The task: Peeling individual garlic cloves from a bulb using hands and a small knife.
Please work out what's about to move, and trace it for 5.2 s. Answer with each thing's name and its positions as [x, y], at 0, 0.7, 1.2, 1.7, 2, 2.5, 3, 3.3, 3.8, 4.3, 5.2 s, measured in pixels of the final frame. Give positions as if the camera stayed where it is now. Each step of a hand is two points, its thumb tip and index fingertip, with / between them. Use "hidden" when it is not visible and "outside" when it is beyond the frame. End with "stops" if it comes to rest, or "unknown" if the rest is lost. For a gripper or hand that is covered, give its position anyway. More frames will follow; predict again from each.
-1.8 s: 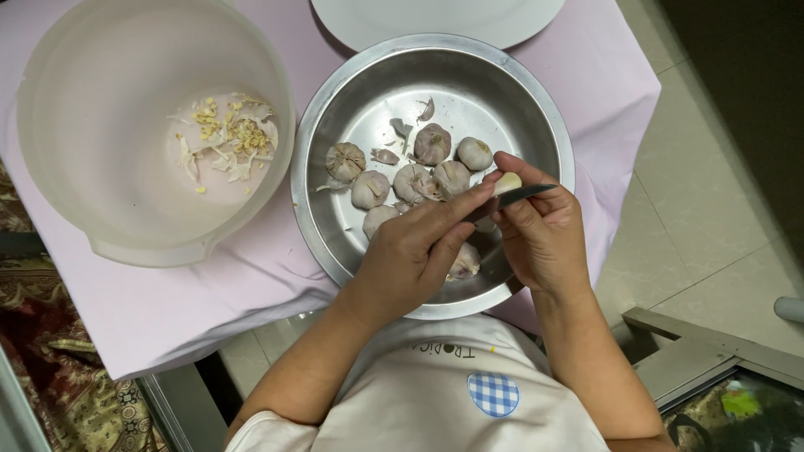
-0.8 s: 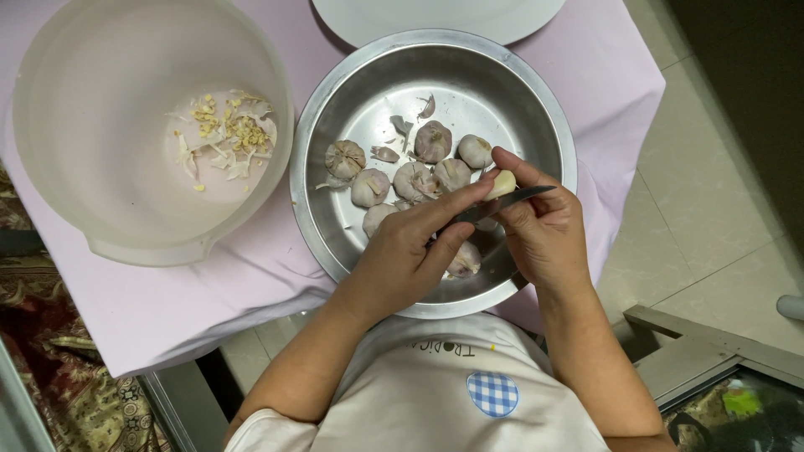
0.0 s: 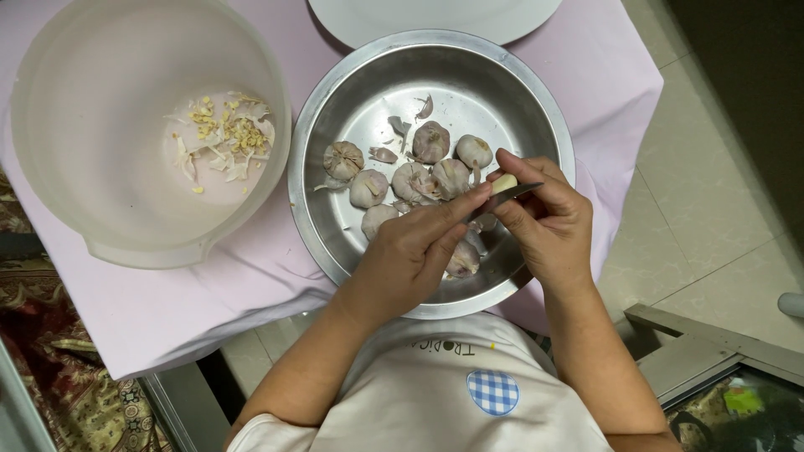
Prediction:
left hand: [465, 224]/[495, 185] [463, 221]/[481, 167] [464, 223]/[490, 179] [460, 215]/[489, 175] [458, 213]/[486, 178] [472, 214]/[501, 170] [463, 219]/[489, 179] [465, 218]/[495, 179] [459, 218]/[482, 180] [470, 220]/[500, 181] [469, 220]/[498, 183]

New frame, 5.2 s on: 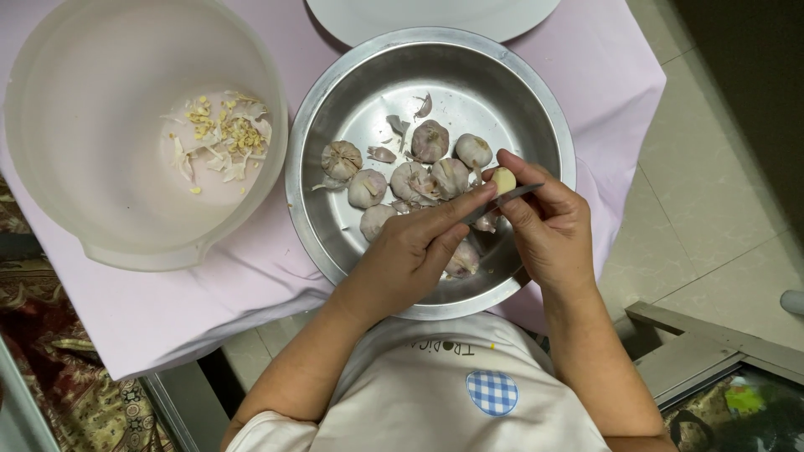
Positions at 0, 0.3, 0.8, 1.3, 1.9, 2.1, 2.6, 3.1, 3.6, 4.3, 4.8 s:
small paring knife: [484, 208] [492, 198] [463, 190] [480, 210] [497, 200] [470, 205] [489, 196] [481, 206] [492, 199] [473, 197] [482, 201]
left hand: [467, 223]/[497, 185] [464, 218]/[496, 183] [449, 214]/[469, 172] [467, 231]/[479, 178] [472, 222]/[500, 181] [457, 218]/[481, 181] [467, 220]/[492, 182] [463, 217]/[483, 167] [474, 219]/[498, 174] [462, 213]/[480, 171] [470, 220]/[481, 171]
right hand: [502, 196]/[508, 154] [503, 195]/[509, 153] [508, 192]/[507, 154] [506, 196]/[512, 164] [502, 200]/[514, 165] [501, 198]/[512, 162] [509, 198]/[516, 157] [498, 198]/[512, 159] [488, 202]/[503, 168] [505, 196]/[517, 166] [499, 198]/[519, 177]

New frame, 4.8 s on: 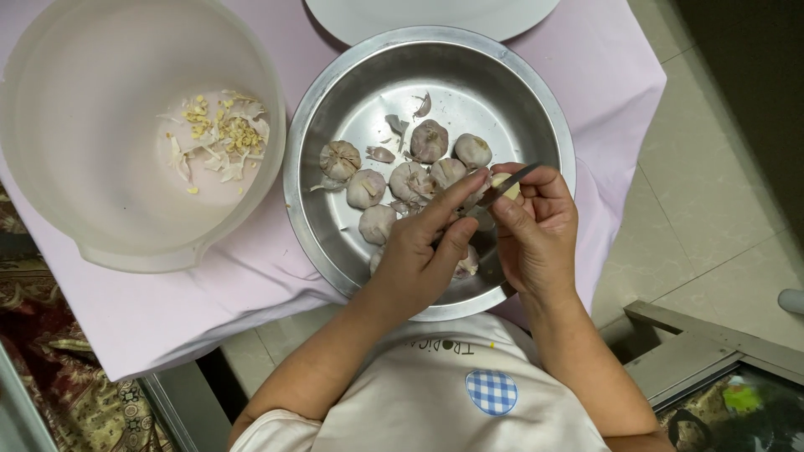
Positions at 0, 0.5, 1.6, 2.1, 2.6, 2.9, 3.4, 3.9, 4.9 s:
large pale garlic clove: [504, 186] [490, 194] [484, 187] [487, 192] [483, 188] [487, 188] [490, 191] [494, 189] [496, 178]
left hand: [470, 221]/[481, 172] [468, 212]/[488, 172] [466, 222]/[478, 173] [465, 210]/[487, 172] [467, 215]/[485, 168] [463, 217]/[485, 178] [461, 214]/[485, 179] [454, 214]/[478, 185] [459, 223]/[471, 173]
right hand: [499, 198]/[519, 178] [487, 207]/[501, 183] [492, 200]/[492, 173] [492, 198]/[492, 176] [496, 194]/[490, 175] [498, 194]/[493, 173] [501, 194]/[493, 174] [497, 197]/[496, 176] [505, 192]/[498, 158]

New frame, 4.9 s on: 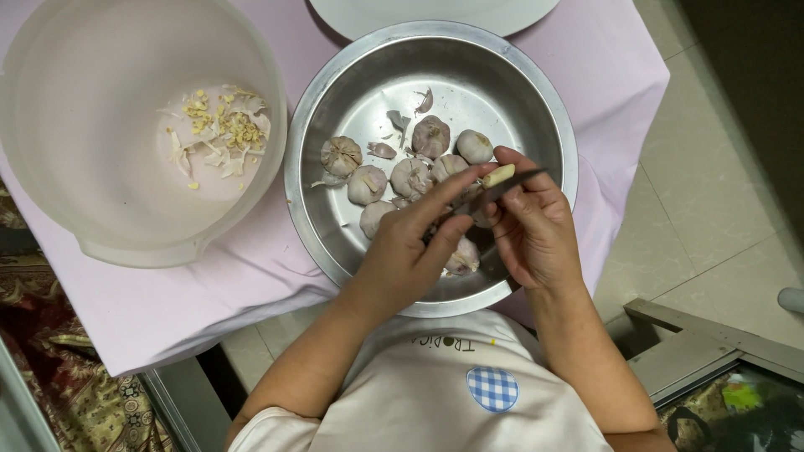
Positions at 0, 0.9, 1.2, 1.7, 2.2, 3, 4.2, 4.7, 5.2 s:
small paring knife: [481, 198] [482, 199] [482, 198] [478, 192] [478, 198] [419, 166] [431, 190] [486, 202] [475, 190]
large pale garlic clove: [499, 176] [497, 178] [495, 180] [493, 186] [490, 188] [529, 4] hidden hidden hidden
broken-open garlic bulb with stem: [479, 208] [479, 208] [479, 208] [479, 208] [479, 208] [479, 208] [489, 186] [524, 156] [528, 158]
left hand: [462, 220]/[474, 170] [467, 217]/[481, 178] [465, 217]/[478, 182] [472, 208]/[483, 179] [468, 212]/[487, 180] [410, 189]/[417, 160] [425, 205]/[437, 167] [454, 230]/[480, 191] [438, 227]/[468, 195]
right hand: [508, 189]/[500, 155] [503, 192]/[495, 159] [502, 192]/[494, 159] [496, 197]/[490, 165] [507, 191]/[487, 160] [534, 11]/outside [503, 198]/[489, 154] [539, 171]/[545, 114] [538, 172]/[557, 138]

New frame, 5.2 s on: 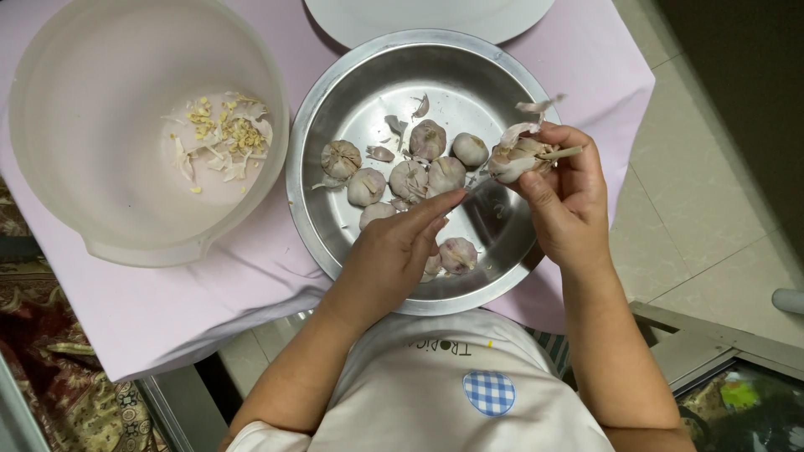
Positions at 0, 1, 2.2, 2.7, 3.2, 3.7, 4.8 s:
small paring knife: [467, 190] [461, 159] [449, 165] [483, 190] [481, 191] [462, 181] [478, 192]
broken-open garlic bulb with stem: [518, 159] [483, 189] [486, 181] stops
small garlic clove: hidden hidden [478, 187] [491, 174] [486, 177] stops
left hand: [433, 226]/[461, 195] [465, 190]/[458, 174] [464, 184]/[462, 170] [473, 206]/[483, 167] [471, 206]/[483, 175] [455, 190]/[467, 168] [471, 209]/[479, 165]
right hand: [528, 172]/[545, 140] [481, 204]/[495, 161] [470, 193]/[475, 166] [480, 182]/[490, 159] [484, 180]/[484, 157] [478, 179]/[481, 156] [479, 187]/[482, 149]

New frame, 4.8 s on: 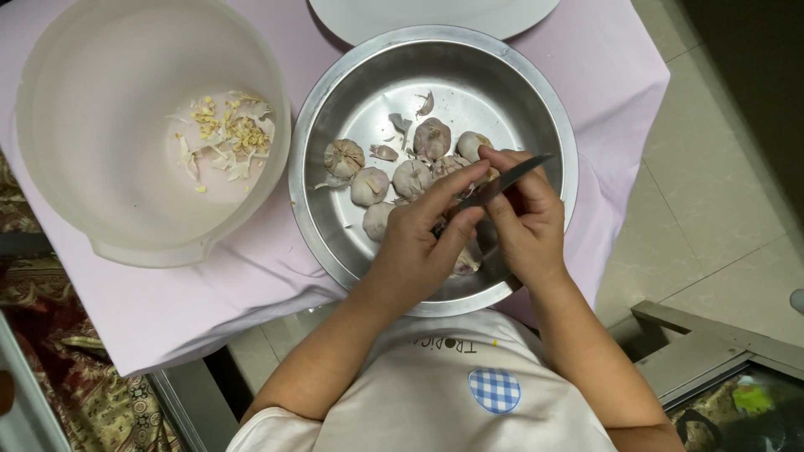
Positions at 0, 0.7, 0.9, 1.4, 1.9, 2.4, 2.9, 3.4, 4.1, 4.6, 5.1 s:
small paring knife: [484, 193] [489, 190] [485, 184] [486, 188] [485, 184] [470, 177] [446, 167] [479, 192] [486, 186] [485, 184] [470, 178]
left hand: [477, 211]/[485, 165] [481, 202]/[495, 165] [477, 198]/[488, 162] [478, 207]/[486, 161] [478, 200]/[488, 162] [461, 188]/[477, 160] [440, 186]/[448, 149] [469, 209]/[484, 167] [468, 205]/[485, 170] [473, 201]/[489, 164] [459, 196]/[473, 166]

